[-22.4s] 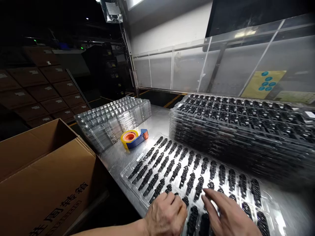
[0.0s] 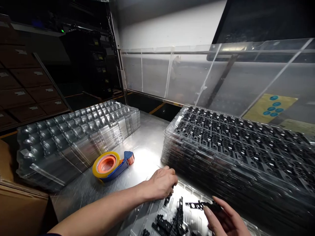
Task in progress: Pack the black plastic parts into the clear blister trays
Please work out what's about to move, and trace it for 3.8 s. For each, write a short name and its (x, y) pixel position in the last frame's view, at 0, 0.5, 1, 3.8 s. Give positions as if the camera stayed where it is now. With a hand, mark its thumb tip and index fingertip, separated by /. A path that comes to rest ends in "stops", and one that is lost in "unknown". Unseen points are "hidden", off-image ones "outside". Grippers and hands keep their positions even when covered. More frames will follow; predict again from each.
black plastic part: hidden hidden (186, 205) (177, 193)
black plastic part: hidden (177, 227) (151, 199) (185, 203)
left hand: (173, 190)/(175, 187) (176, 216)/(173, 216) (144, 208)/(150, 206) outside/(142, 222)

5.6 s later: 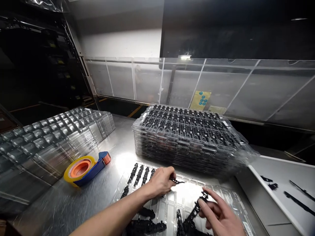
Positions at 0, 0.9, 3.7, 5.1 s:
black plastic part: (196, 209) (164, 182) (163, 179) (163, 179)
black plastic part: (176, 181) (159, 166) (170, 182) (170, 182)
black plastic part: hidden hidden (196, 193) (186, 189)
left hand: (175, 185)/(175, 180) (158, 167)/(161, 167) outside (166, 219)/(164, 214)
right hand: (202, 196)/(203, 189) (169, 186)/(169, 192) (195, 186)/(193, 185) (198, 181)/(200, 187)

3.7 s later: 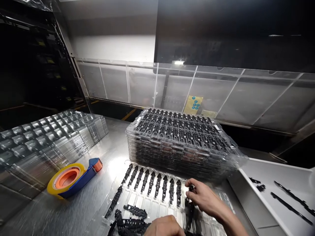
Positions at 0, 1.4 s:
black plastic part: (190, 198) (180, 194)
left hand: outside (160, 230)/(158, 224)
right hand: (189, 191)/(187, 190) (192, 185)/(194, 191)

